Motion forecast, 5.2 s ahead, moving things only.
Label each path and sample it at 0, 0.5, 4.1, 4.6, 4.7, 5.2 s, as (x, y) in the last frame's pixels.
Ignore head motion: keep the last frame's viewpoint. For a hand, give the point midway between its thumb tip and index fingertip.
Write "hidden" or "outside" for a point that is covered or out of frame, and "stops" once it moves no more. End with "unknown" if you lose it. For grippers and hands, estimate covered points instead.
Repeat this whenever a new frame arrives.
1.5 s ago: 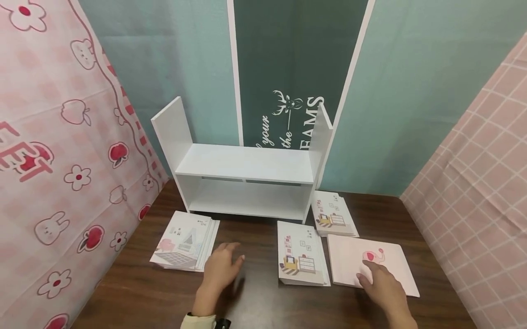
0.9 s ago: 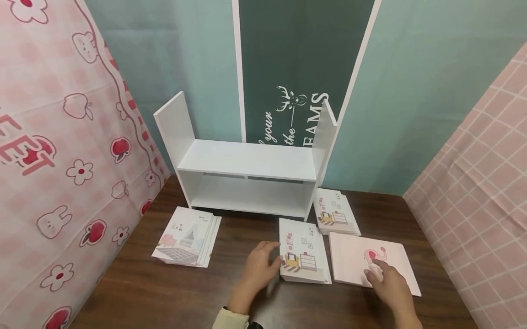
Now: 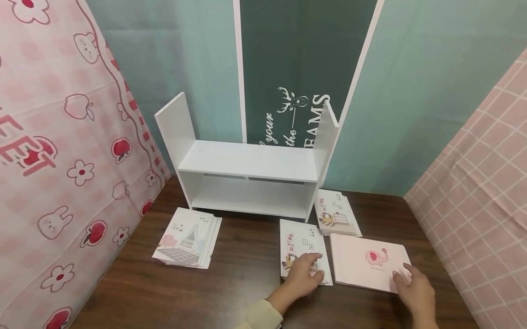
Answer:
pink elephant notebook: (373, 264) (372, 265) (359, 255) (340, 251) (336, 250) (316, 247)
left hand: (328, 267) (334, 263) (324, 262) (304, 258) (301, 258) (278, 254)
right hand: (411, 274) (420, 272) (409, 277) (388, 269) (384, 268) (359, 260)

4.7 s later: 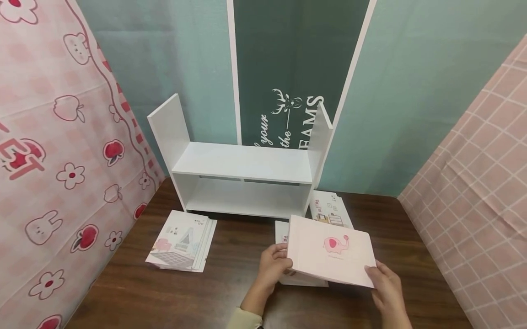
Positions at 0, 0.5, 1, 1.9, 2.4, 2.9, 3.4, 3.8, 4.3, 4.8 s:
pink elephant notebook: (331, 250) (312, 248) (290, 243) (272, 230) (269, 223) (268, 218) (263, 204) (262, 195) (260, 181) (254, 167)
left hand: (296, 259) (273, 256) (254, 253) (230, 241) (226, 235) (223, 230) (218, 215) (217, 207) (217, 192) (213, 176)
right hand: (379, 268) (354, 260) (332, 256) (313, 244) (313, 234) (312, 229) (309, 215) (308, 203) (304, 188) (296, 175)

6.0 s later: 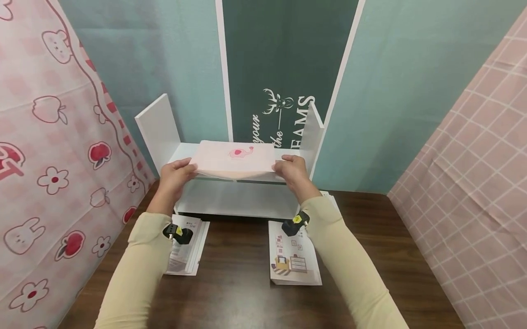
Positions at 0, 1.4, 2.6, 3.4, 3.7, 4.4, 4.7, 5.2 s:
left hand: (196, 163) (192, 187) (208, 227) (240, 251) (250, 259) (269, 263) (273, 265) (278, 267)
right hand: (282, 163) (276, 177) (278, 218) (290, 240) (295, 248) (309, 261) (316, 263) (323, 269)

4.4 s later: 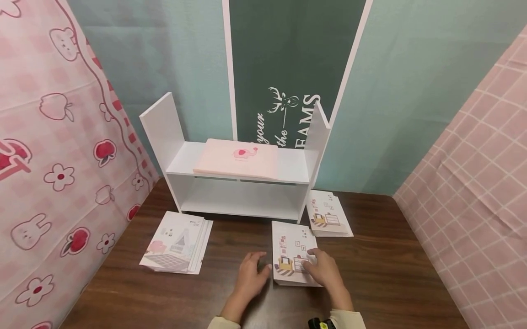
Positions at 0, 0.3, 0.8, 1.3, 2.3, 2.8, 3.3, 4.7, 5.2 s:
notebook stack with yellow shop cover: (296, 253) (296, 253) (296, 253) (295, 253) (289, 252) (273, 248) (258, 239) (233, 221) (227, 216)
left hand: (273, 263) (277, 265) (282, 267) (281, 265) (271, 267) (253, 261) (238, 256) (210, 238) (205, 232)
right hand: (314, 262) (321, 264) (328, 270) (326, 273) (317, 275) (302, 271) (286, 263) (259, 247) (253, 243)

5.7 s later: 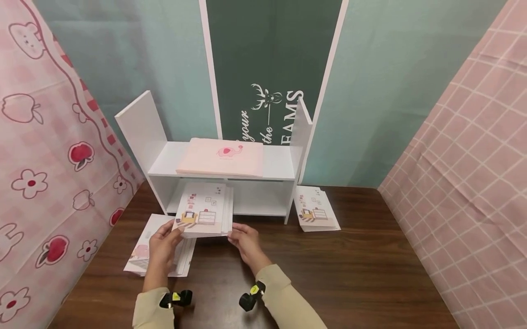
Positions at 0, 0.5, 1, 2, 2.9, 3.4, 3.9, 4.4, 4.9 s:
notebook stack with yellow shop cover: (205, 208) (202, 203) (196, 201) (191, 197) stops
left hand: (181, 226) (178, 217) (172, 213) (168, 209) (163, 209) (164, 221) (160, 234) (148, 243) (136, 251)
right hand: (232, 232) (228, 227) (225, 223) unknown

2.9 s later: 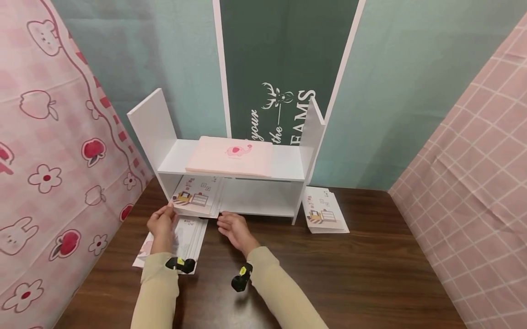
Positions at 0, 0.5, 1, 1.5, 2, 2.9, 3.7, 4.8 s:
notebook stack with pastel tower cover: (175, 243) (175, 243) (175, 243) (175, 243) (175, 243) (173, 242) (172, 246) (175, 254)
left hand: (172, 207) (173, 219) (169, 231) (157, 240) (145, 247) (146, 253) (147, 261) (146, 273)
right hand: (225, 219) (225, 235) (226, 245) (217, 261) (204, 267) unknown

